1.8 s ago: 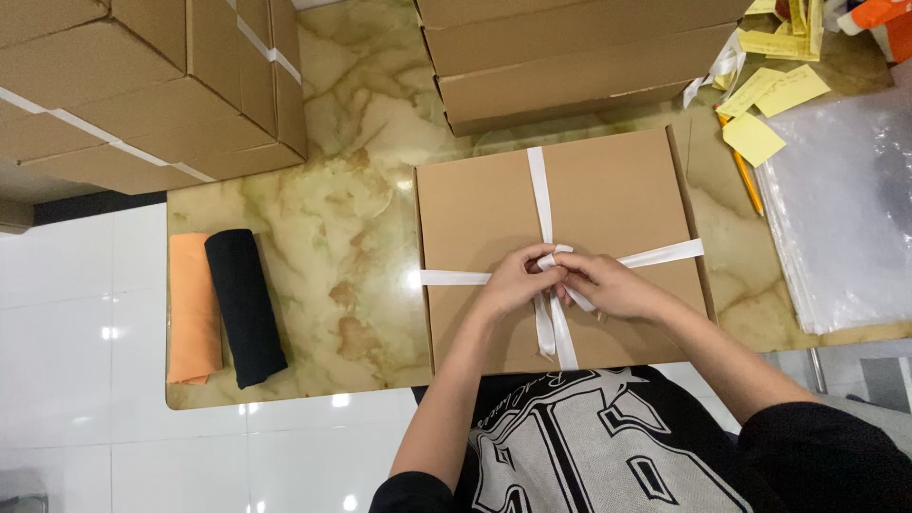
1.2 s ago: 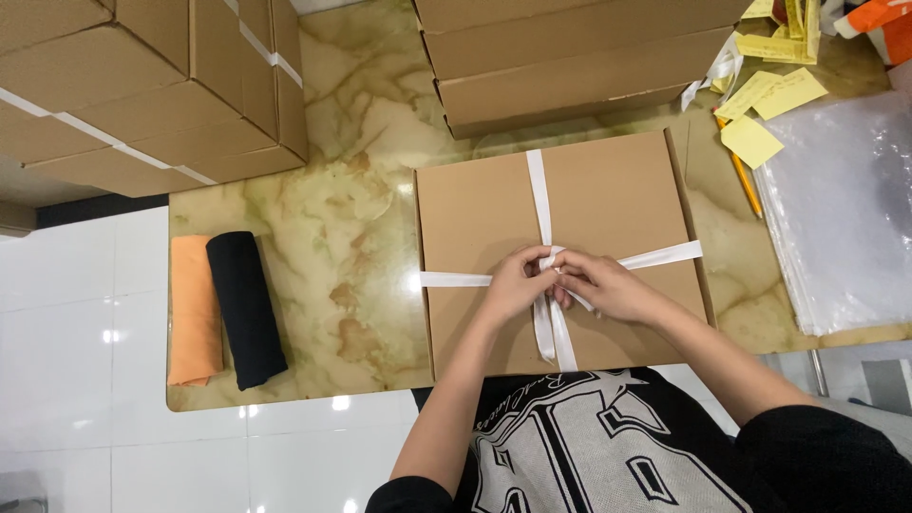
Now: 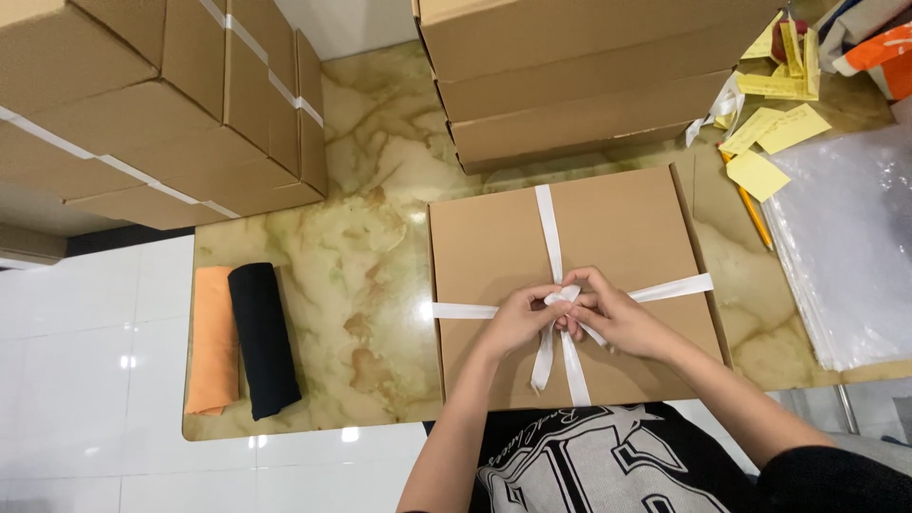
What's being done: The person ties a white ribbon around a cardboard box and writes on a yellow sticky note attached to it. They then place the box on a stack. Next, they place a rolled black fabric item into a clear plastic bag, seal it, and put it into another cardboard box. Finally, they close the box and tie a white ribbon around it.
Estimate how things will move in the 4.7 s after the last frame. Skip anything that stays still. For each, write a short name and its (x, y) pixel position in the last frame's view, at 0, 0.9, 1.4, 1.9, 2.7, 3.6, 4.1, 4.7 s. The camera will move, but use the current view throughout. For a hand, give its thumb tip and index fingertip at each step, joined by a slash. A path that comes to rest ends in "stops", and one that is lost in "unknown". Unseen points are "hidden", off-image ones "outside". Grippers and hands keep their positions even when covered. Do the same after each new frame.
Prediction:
white ribbon: (564, 296) (566, 301) (566, 308) (571, 314) (571, 303) (563, 296) stops
left hand: (577, 307)/(576, 291) (564, 301)/(568, 290) (576, 305)/(584, 297) (571, 313)/(576, 314) (558, 315)/(572, 306) (523, 300)/(523, 298) (542, 303)/(540, 293) (571, 292)/(561, 294)
right hand: (571, 310)/(561, 286) (574, 308)/(567, 300) (579, 311)/(571, 285) (580, 312)/(575, 282) (590, 290)/(578, 283) (613, 294)/(612, 292) (606, 281)/(603, 277) (584, 267)/(579, 266)

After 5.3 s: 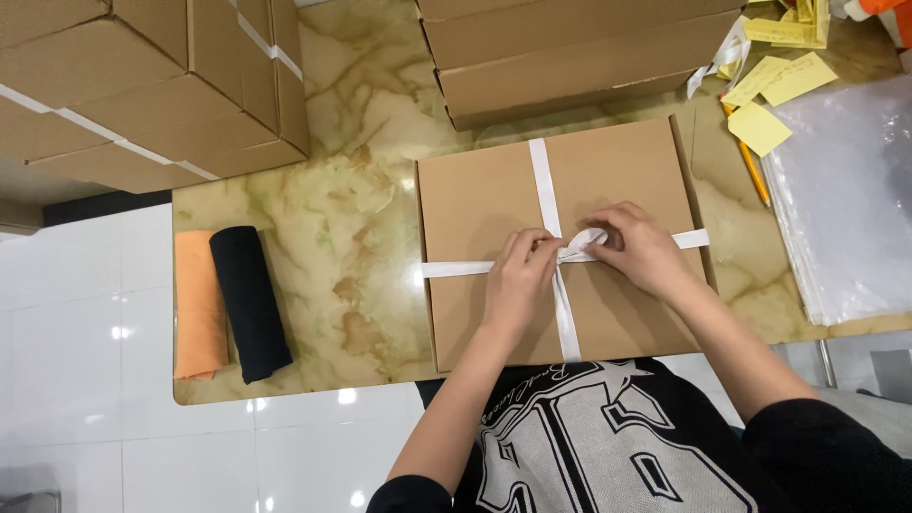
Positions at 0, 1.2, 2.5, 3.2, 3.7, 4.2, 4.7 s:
left hand: (552, 254)/(561, 247) (552, 242)/(551, 243) (557, 282)/(559, 274) (551, 236)/(549, 225) (523, 212)/(530, 209) (534, 220)/(536, 205) (553, 263)/(552, 255)
right hand: (591, 249)/(587, 220) (573, 256)/(566, 248) (569, 258)/(566, 252) (584, 293)/(582, 287) (583, 260)/(585, 250) (563, 254)/(564, 248) (565, 244)/(565, 240)

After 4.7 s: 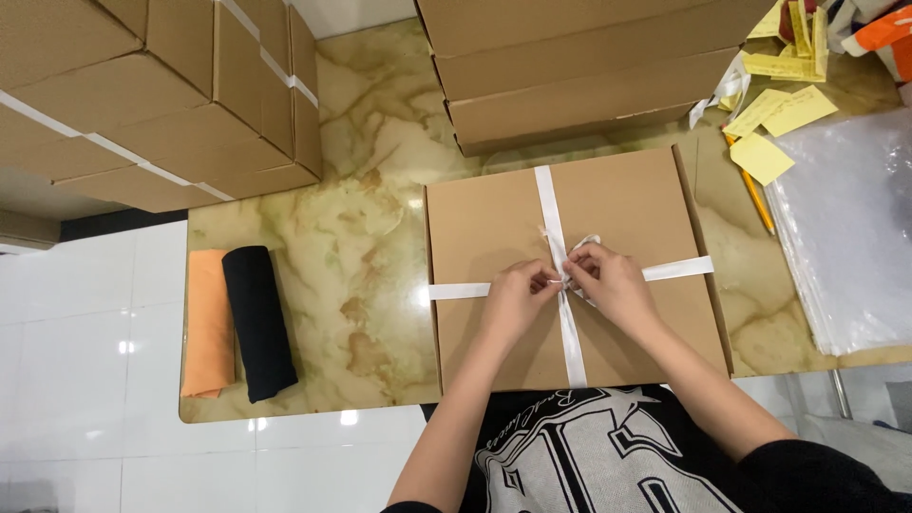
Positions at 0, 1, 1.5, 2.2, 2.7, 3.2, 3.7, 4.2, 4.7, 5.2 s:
left hand: (558, 287)/(557, 279) (543, 282)/(543, 280) (552, 318)/(552, 315) (580, 306)/(547, 277) (535, 281)/(533, 282) (528, 283)/(533, 282) (539, 289)/(532, 256) (557, 273)/(553, 252) (528, 262)/(532, 254) (584, 238)/(592, 228)
right hand: (570, 269)/(570, 264) (570, 280)/(568, 275) (564, 275)/(566, 273) (573, 250)/(575, 235) (571, 266)/(572, 261) (622, 280)/(625, 272) (608, 281)/(623, 257) (609, 287)/(627, 255) (624, 281)/(635, 257) (754, 272)/(748, 266)

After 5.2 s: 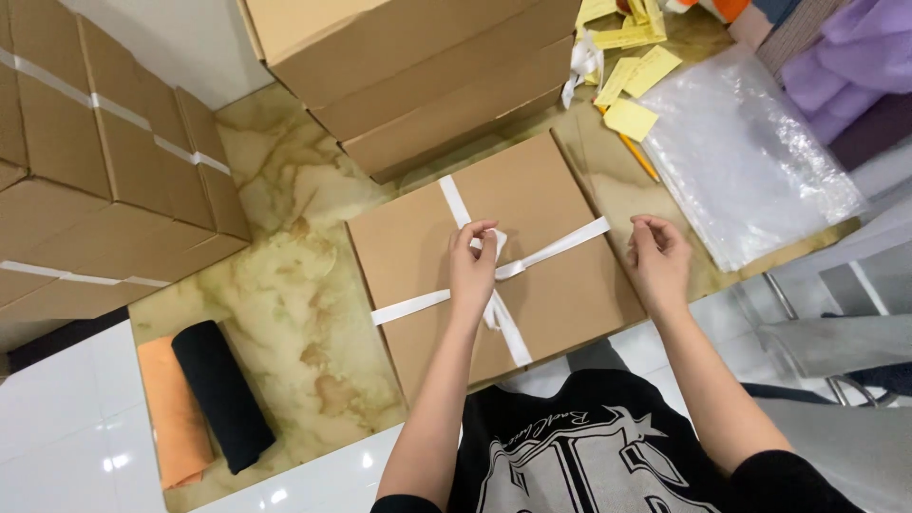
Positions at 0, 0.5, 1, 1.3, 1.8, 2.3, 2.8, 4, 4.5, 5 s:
yellow sticky note: (630, 118) (630, 118) (621, 150) (623, 170) (578, 196) (531, 239) (498, 310) (508, 248) (502, 203) (488, 203)
yellow pencil: (633, 148) (633, 148) (633, 148) (633, 148) (611, 155) (640, 163) (538, 312) (542, 247) (535, 203) (561, 186)
left hand: (489, 236)/(494, 225) (610, 180)/(615, 175) (620, 161)/(601, 149) (613, 173)/(591, 166) (569, 213)/(557, 205) (514, 263)/(514, 250) (474, 330)/(488, 321) (482, 251)/(477, 242) (474, 205)/(472, 200) (472, 208)/(468, 201)
right hand: (638, 225)/(633, 220) (650, 132)/(663, 121) (640, 150)/(645, 154) (648, 166)/(648, 170) (627, 175)/(635, 170) (611, 206)/(610, 202) (504, 304)/(522, 284) (525, 242)/(541, 227) (521, 197)/(536, 187) (497, 184)/(501, 177)

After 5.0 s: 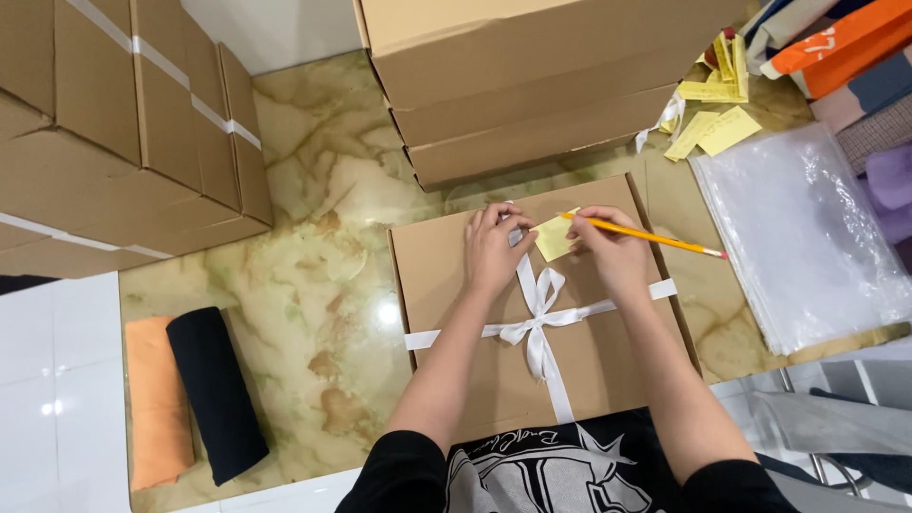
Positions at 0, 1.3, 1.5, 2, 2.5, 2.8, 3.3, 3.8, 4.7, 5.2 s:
yellow pencil: (644, 235) (610, 239) (610, 237) (613, 237) (617, 237) (618, 237) (622, 235) (672, 240) (638, 260) (647, 253)
right hand: (573, 220)/(578, 212) (548, 238)/(546, 230) (549, 240)/(546, 233) (552, 238)/(550, 233) (556, 239)/(554, 233) (558, 238)/(555, 232) (561, 235)/(560, 231) (605, 215)/(606, 209) (619, 217)/(618, 190) (582, 223)/(589, 213)

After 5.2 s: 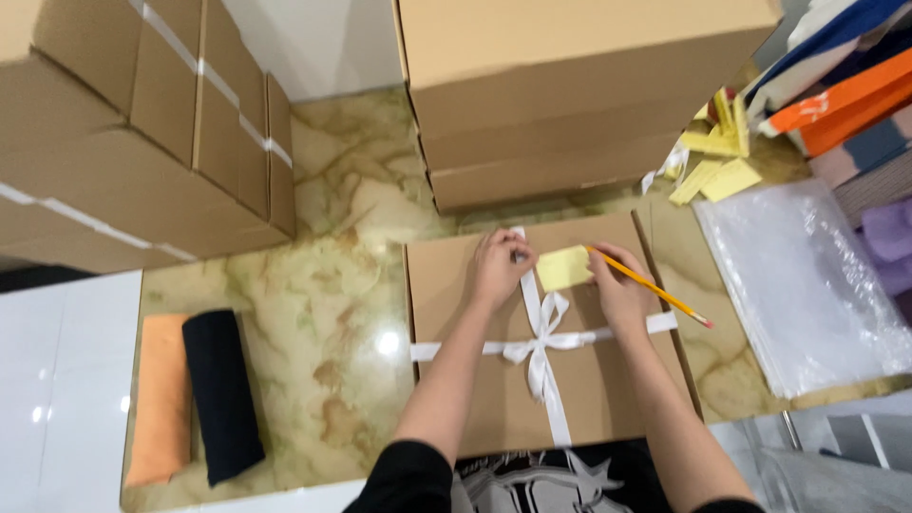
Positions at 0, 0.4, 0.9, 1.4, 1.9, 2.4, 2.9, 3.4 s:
yellow pencil: (650, 285) (630, 272) (629, 269) (636, 271) (636, 271) (641, 272) (661, 280) (615, 280)
right hand: (588, 253)/(595, 244) (569, 265)/(567, 259) (571, 267)/(568, 260) (577, 265)/(574, 259) (578, 264)/(577, 259) (583, 264)/(583, 258) (605, 249)/(606, 244) (553, 276)/(552, 269)

